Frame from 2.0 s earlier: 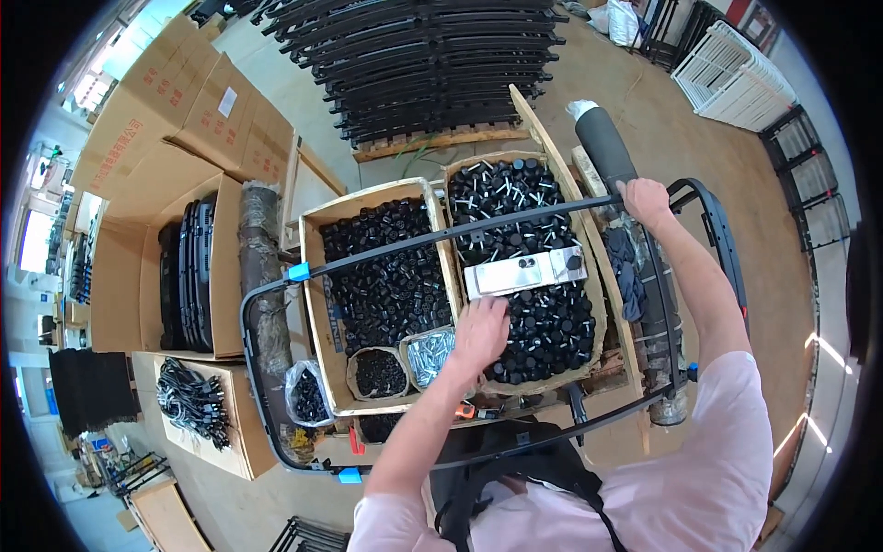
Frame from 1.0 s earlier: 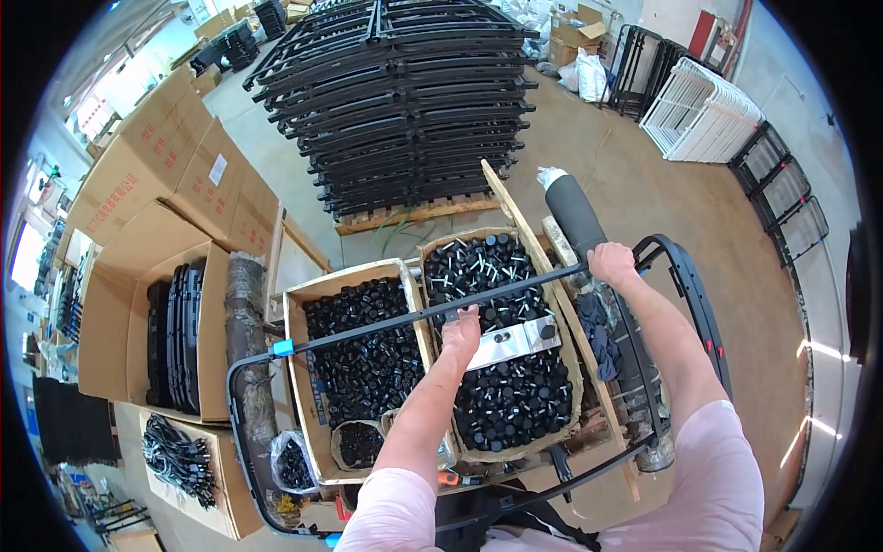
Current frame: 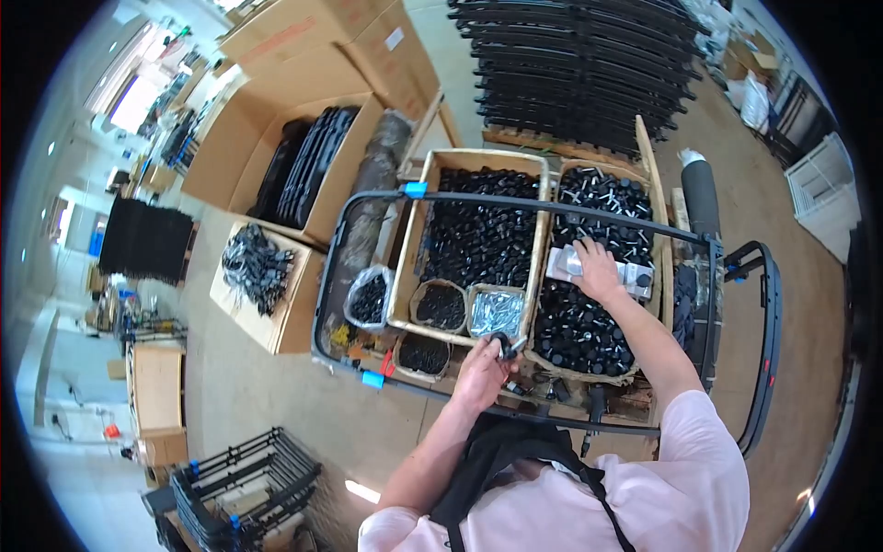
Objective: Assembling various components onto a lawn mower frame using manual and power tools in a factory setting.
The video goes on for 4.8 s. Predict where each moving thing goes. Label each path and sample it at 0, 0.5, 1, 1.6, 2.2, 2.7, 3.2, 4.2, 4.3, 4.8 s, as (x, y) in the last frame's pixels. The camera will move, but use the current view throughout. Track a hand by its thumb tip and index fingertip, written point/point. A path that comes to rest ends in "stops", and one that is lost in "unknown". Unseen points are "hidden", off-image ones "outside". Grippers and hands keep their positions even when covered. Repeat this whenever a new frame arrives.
black round threaded foot knob: (499, 342) (483, 329) (457, 345) (475, 387) (507, 406) (528, 419) (538, 404) (541, 405) (539, 403) (529, 401)
black round threaded foot knob: (509, 352) (496, 331) (560, 224) (557, 185) (553, 179) (548, 179) (555, 170) (550, 173) (547, 174) (555, 174)
left hand: (495, 340)/(504, 336) (480, 327)/(491, 320) (456, 348)/(467, 337) (473, 393)/(478, 376) (506, 418)/(509, 398) (517, 424)/(533, 413) (524, 411)/(531, 404) (536, 410)/(544, 397) (537, 410)/(543, 393) (526, 416)/(537, 397)
right hand: (573, 277)/(577, 247) (495, 347)/(493, 322) (562, 238)/(563, 223) (553, 193)/(555, 184) (548, 187)/(562, 186) (546, 189)/(550, 179) (554, 182)/(559, 175) (547, 192)/(558, 178) (551, 196)/(559, 181) (557, 195)/(566, 179)

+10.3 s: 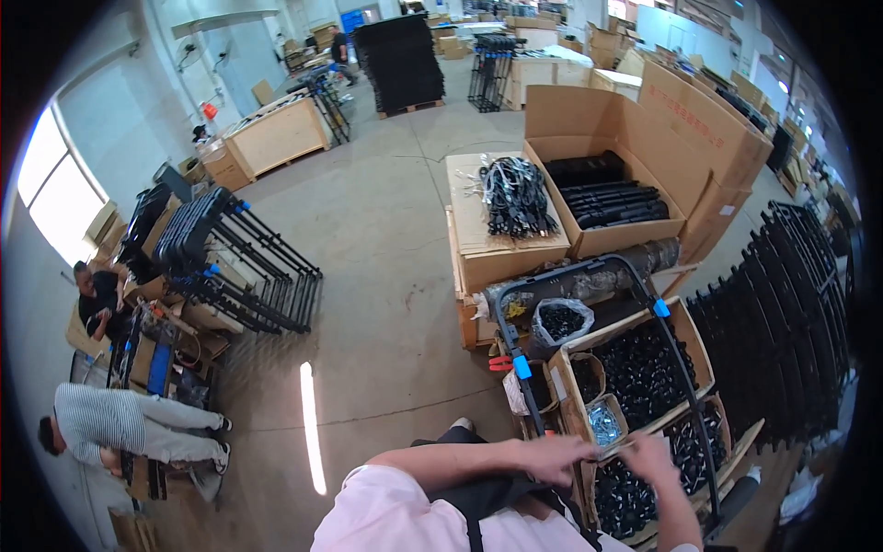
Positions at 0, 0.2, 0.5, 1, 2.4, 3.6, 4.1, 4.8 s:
black power cord with white wire ends: hidden hidden hidden (497, 198) (455, 166) (547, 343) (550, 348) (557, 354)
left hand: (569, 474)/(599, 450) (555, 399)/(565, 379) (528, 282)/(531, 276) (504, 192)/(501, 196) (473, 157)/(474, 140) (537, 356)/(543, 351) (537, 352)/(539, 363) (540, 358)/(527, 366)
right hand: (626, 454)/(632, 448) (563, 510)/(575, 497) (573, 496)/(583, 512) (563, 530)/(579, 531) (565, 527)/(574, 527) (555, 516)/(568, 513) (566, 465)/(572, 477) (633, 362)/(625, 352)

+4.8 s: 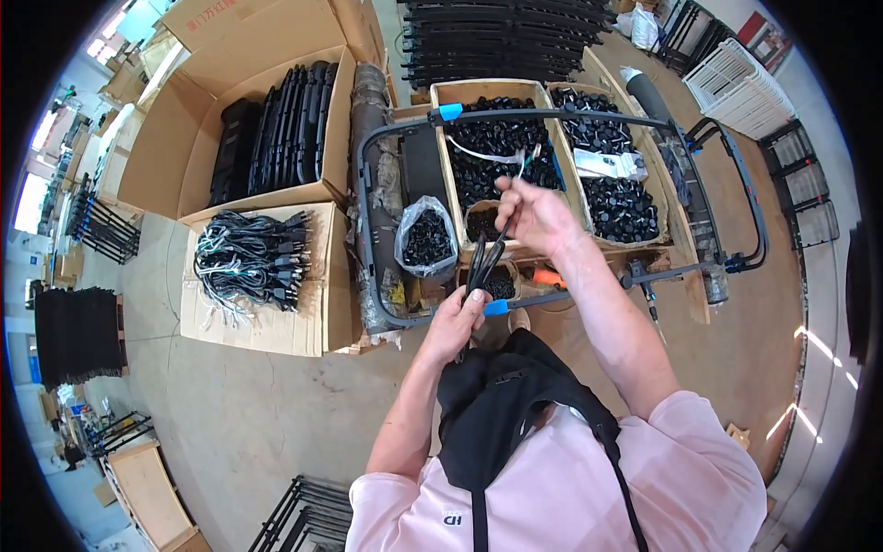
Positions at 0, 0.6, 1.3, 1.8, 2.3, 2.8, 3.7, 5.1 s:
black power cord with white wire ends: (481, 269) (517, 285) (552, 340) (511, 384) (450, 383) (437, 365) (446, 358) (438, 344)
left hand: (482, 291)/(485, 306) (506, 317)/(503, 343) (469, 374)/(457, 357) (472, 379)/(482, 364) (441, 385)/(435, 376) (423, 358)/(421, 355) (429, 329)/(440, 333) (411, 351)/(419, 349)
right hand: (517, 177)/(501, 183) (600, 95)/(589, 98) (547, 305)/(539, 332) (524, 381)/(518, 384) (450, 391)/(450, 379) (430, 353)/(428, 354) (463, 357)/(455, 362) (448, 342)/(440, 345)

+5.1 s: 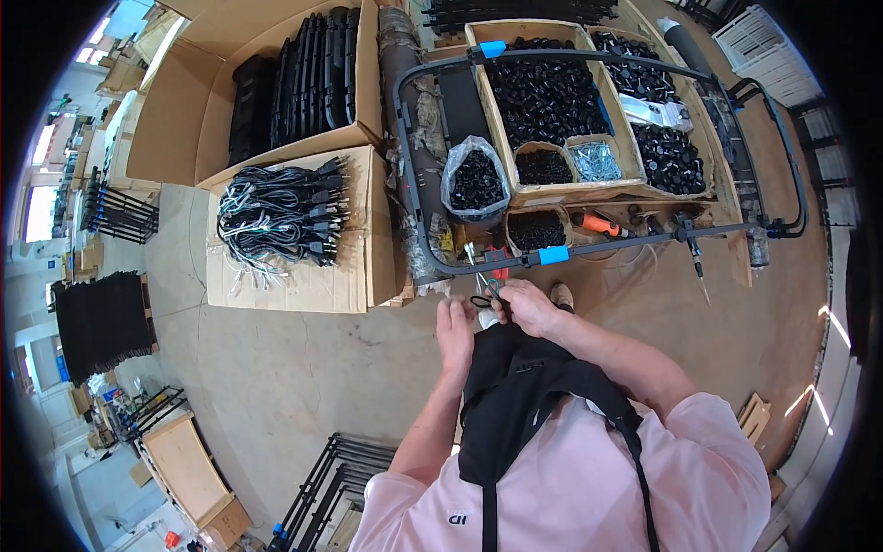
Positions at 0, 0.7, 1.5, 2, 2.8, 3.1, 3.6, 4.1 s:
black power cord with white wire ends: (488, 294) (489, 299) (476, 301) (474, 269) (464, 250) stops
left hand: (459, 302)/(467, 299) (496, 322)/(500, 325) (485, 336)/(489, 335) (477, 301)/(478, 297) (477, 277)/(484, 276) stops
right hand: (498, 292)/(490, 295) (504, 288)/(512, 295) (468, 247)/(472, 253) (470, 165)/(465, 182) (438, 206)/(453, 218) (437, 205)/(453, 215) (496, 167)/(493, 165) (489, 183)/(493, 173)

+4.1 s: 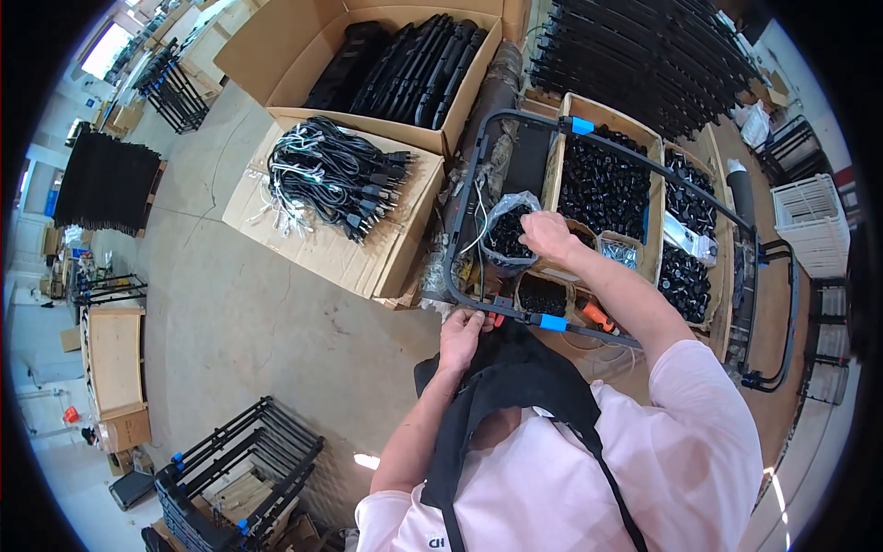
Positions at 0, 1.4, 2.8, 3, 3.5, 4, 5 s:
black power cord with white wire ends: (481, 287) (486, 294) (481, 310) (475, 314) (471, 316) (471, 318) (494, 316)
small black plastic cord clip: (524, 230) (510, 339) (472, 321) (469, 323) (463, 326) (464, 326) hidden
red-handled pliers: (495, 316) (495, 316) (495, 316) (495, 316) (495, 316) (495, 316) (516, 310)
left hand: (479, 313)/(484, 317) (480, 312)/(479, 314) (471, 332)/(478, 327) (467, 332)/(474, 327) (467, 330)/(471, 336) (466, 330)/(470, 336) (473, 329)/(479, 335)
right hand: (522, 239)/(530, 232) (512, 337)/(507, 338) (485, 322)/(476, 314) (486, 322)/(478, 312) (474, 326)/(468, 320) (472, 327)/(470, 319) (486, 308)/(494, 316)

